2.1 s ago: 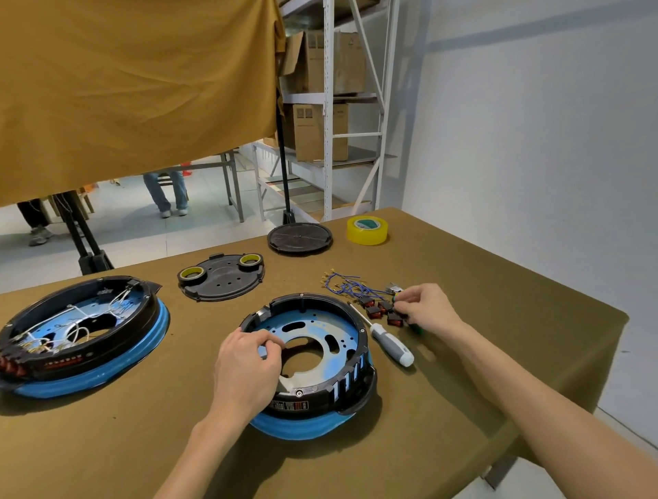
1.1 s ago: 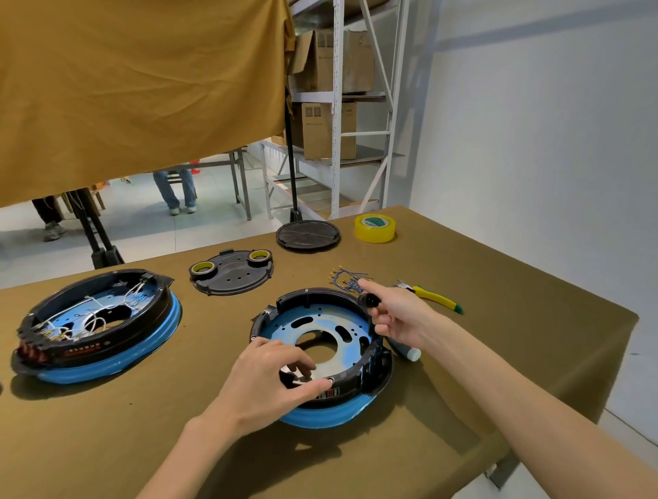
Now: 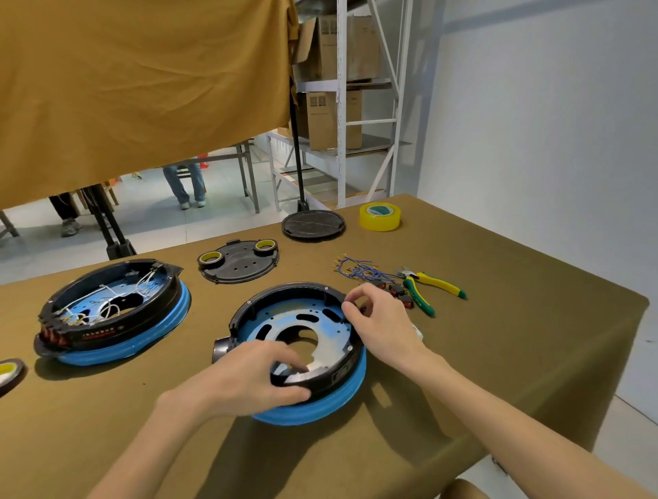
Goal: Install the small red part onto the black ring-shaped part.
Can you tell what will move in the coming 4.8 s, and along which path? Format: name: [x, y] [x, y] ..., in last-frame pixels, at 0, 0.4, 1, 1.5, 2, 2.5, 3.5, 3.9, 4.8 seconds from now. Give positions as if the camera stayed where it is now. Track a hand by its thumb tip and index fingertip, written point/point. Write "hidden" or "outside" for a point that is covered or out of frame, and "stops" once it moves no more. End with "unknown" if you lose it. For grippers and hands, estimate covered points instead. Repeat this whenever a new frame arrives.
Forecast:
black ring-shaped housing with blue base: [296, 351] [330, 327] [318, 329] [314, 332] [313, 332] [311, 330] [309, 335] [310, 341] [312, 342]
small black socket: [362, 307] [370, 308] [343, 321] [328, 335] [326, 336] [325, 337] [323, 343] [325, 346] [328, 348]
left hand: [312, 389]/[312, 366] [316, 341]/[322, 324] [354, 364]/[332, 321] [316, 357]/[315, 342] [315, 352]/[317, 331] [319, 353]/[316, 338] [315, 361]/[314, 344] [312, 363]/[315, 338] [315, 363]/[318, 335]
right hand: [344, 300]/[346, 302] [353, 304]/[353, 303] [329, 320]/[323, 315] [315, 337]/[313, 321] [334, 340]/[322, 320] [325, 336]/[308, 326] [321, 346]/[319, 336] [320, 349]/[318, 341] [324, 355]/[321, 339]

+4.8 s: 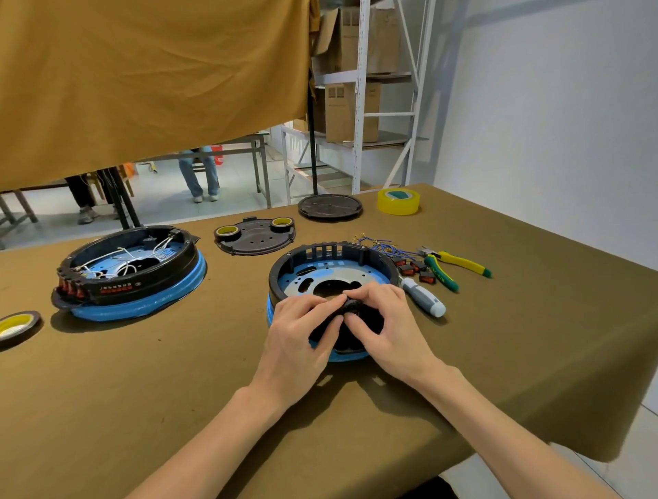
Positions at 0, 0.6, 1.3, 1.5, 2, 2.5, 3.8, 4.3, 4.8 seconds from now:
small black socket: [351, 307] [350, 306] [345, 310] [343, 311] [348, 313] hidden [347, 309] [352, 318] [306, 305]
small red and black rocker switch: hidden hidden hidden hidden hidden hidden hidden [360, 252] [354, 274]
left hand: [337, 321]/[340, 294] [334, 320]/[341, 291] [332, 328]/[340, 297] [333, 328]/[338, 299] [333, 330]/[338, 308] [308, 308]/[315, 301] [343, 319]/[349, 305] [339, 323]/[352, 310] [345, 321]/[331, 328]
right hand: [347, 313]/[343, 298] [348, 313]/[345, 290] [345, 316]/[344, 299] [346, 318]/[344, 305] [351, 320]/[340, 303] [333, 283]/[333, 269] [421, 276]/[429, 279] [349, 256]/[360, 247] [345, 276]/[356, 265]

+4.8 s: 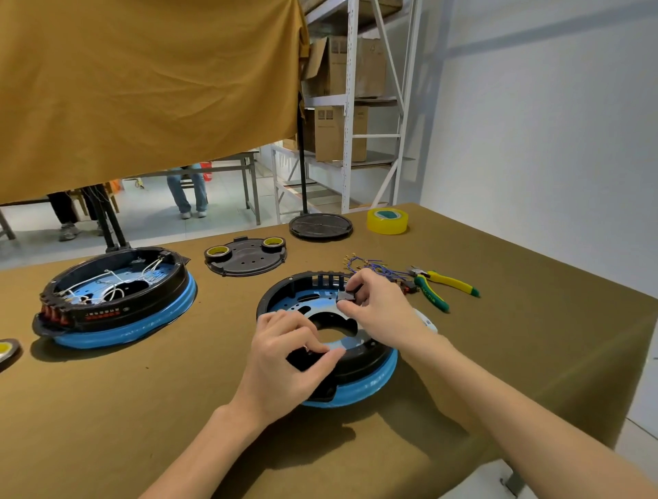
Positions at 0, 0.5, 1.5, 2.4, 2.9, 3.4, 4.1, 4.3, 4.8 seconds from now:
black ring-shaped housing with blue base: [326, 336] [319, 330] [294, 329] [318, 321] stops
small black socket: [301, 330] [259, 319] [246, 297] [299, 276] stops
small red and black rocker switch: [347, 296] [357, 303] [347, 302] [362, 319] [364, 326] [366, 329] [374, 328] [372, 335] [368, 330]
left hand: [340, 346]/[325, 353] [281, 317]/[282, 304] [338, 332]/[331, 321] [357, 332]/[362, 301] [356, 337]/[355, 317] [360, 339]/[353, 325] [361, 343]/[361, 319] [360, 341]/[363, 320] [356, 339]/[351, 327]
right hand: [338, 299]/[349, 287] [349, 309]/[357, 296] [345, 306]/[337, 298] [366, 329]/[353, 305] [366, 337]/[354, 308] [362, 335]/[355, 317] [373, 336]/[368, 313] [370, 344]/[372, 307] [362, 328]/[369, 320]

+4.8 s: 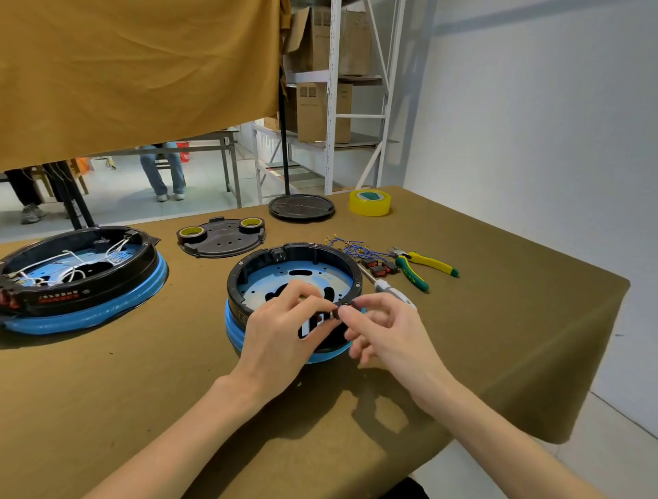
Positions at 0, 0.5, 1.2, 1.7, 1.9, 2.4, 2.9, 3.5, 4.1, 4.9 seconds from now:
black ring-shaped housing with blue base: [295, 302] [293, 304] [293, 305] [291, 304] [289, 302] [275, 298] stops
small red and black rocker switch: [347, 310] [349, 317] [346, 316] [345, 311] [346, 307] [341, 292] hidden hidden hidden hidden
left hand: [334, 318]/[329, 307] [338, 330]/[330, 306] [339, 322]/[334, 302] [340, 303]/[334, 299] [346, 288]/[338, 287] [336, 282]/[326, 303] [341, 279]/[321, 302] [337, 277]/[322, 301] [337, 277]/[315, 303] [337, 278]/[326, 301]
right hand: [340, 307]/[348, 300] [351, 321]/[357, 301] [343, 321]/[345, 308] [344, 316]/[345, 309] [344, 312]/[342, 306] [337, 297]/[337, 290] [337, 297]/[333, 298] stops

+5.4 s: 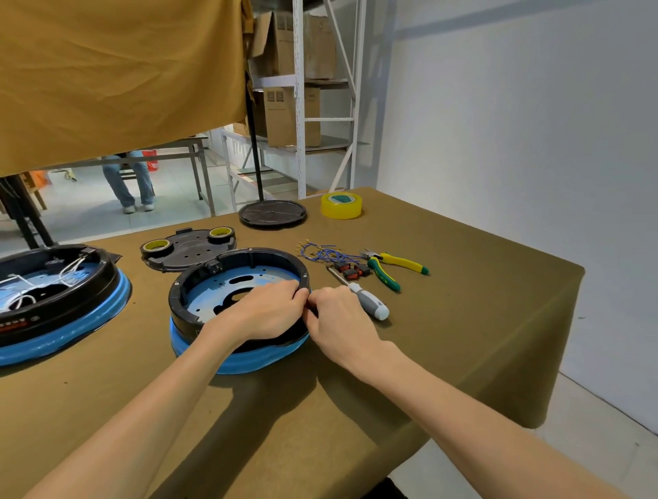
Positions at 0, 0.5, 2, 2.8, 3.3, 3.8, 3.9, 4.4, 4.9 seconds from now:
small red and black rocker switch: hidden hidden hidden hidden hidden hidden hidden [340, 256] [279, 281]
left hand: [306, 284]/[298, 307] [305, 284]/[295, 304] [293, 301]/[265, 319] [299, 304]/[269, 317] [295, 298]/[277, 289] [295, 296]/[281, 289] [295, 297]/[280, 290] [292, 299]/[277, 289] [269, 268]/[279, 270]
right hand: [303, 301]/[302, 305] [308, 304]/[303, 312] [294, 298]/[281, 292] [289, 302]/[284, 286] [355, 271]/[360, 278] [345, 269]/[348, 269] [348, 268]/[348, 272] [335, 258]/[337, 244] [273, 291]/[276, 267]

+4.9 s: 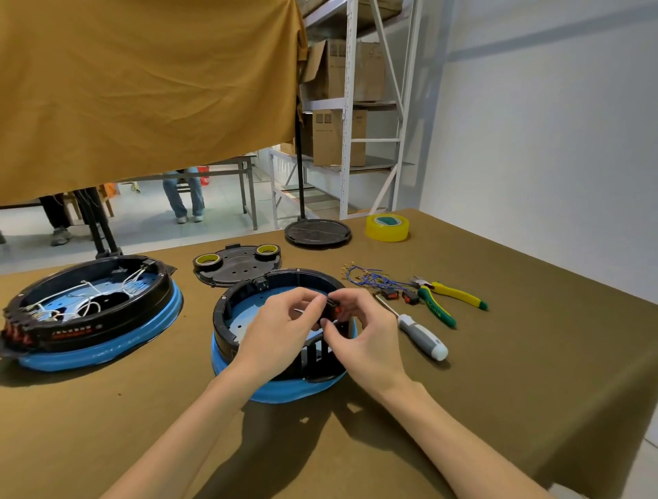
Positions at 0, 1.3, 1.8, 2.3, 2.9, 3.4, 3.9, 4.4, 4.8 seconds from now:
black ring-shaped housing with blue base: [283, 334] [283, 334] [283, 334] [283, 334] [280, 334] [269, 333] stops
small red and black rocker switch: [330, 310] [335, 315] [329, 310] [345, 313] [339, 341] [328, 335] [331, 337] [329, 331] [325, 335]
left hand: [320, 295]/[330, 297] [325, 320]/[339, 307] [322, 316]/[330, 305] [319, 325]/[330, 306] [319, 326]/[328, 322] [311, 321]/[319, 320] stops
right hand: [322, 320]/[328, 294] [330, 321]/[344, 287] [326, 324]/[346, 287] [337, 318]/[344, 292] [328, 348]/[333, 324] [326, 338]/[329, 331] [328, 344]/[321, 314] [328, 341]/[327, 325] [322, 348]/[322, 332]

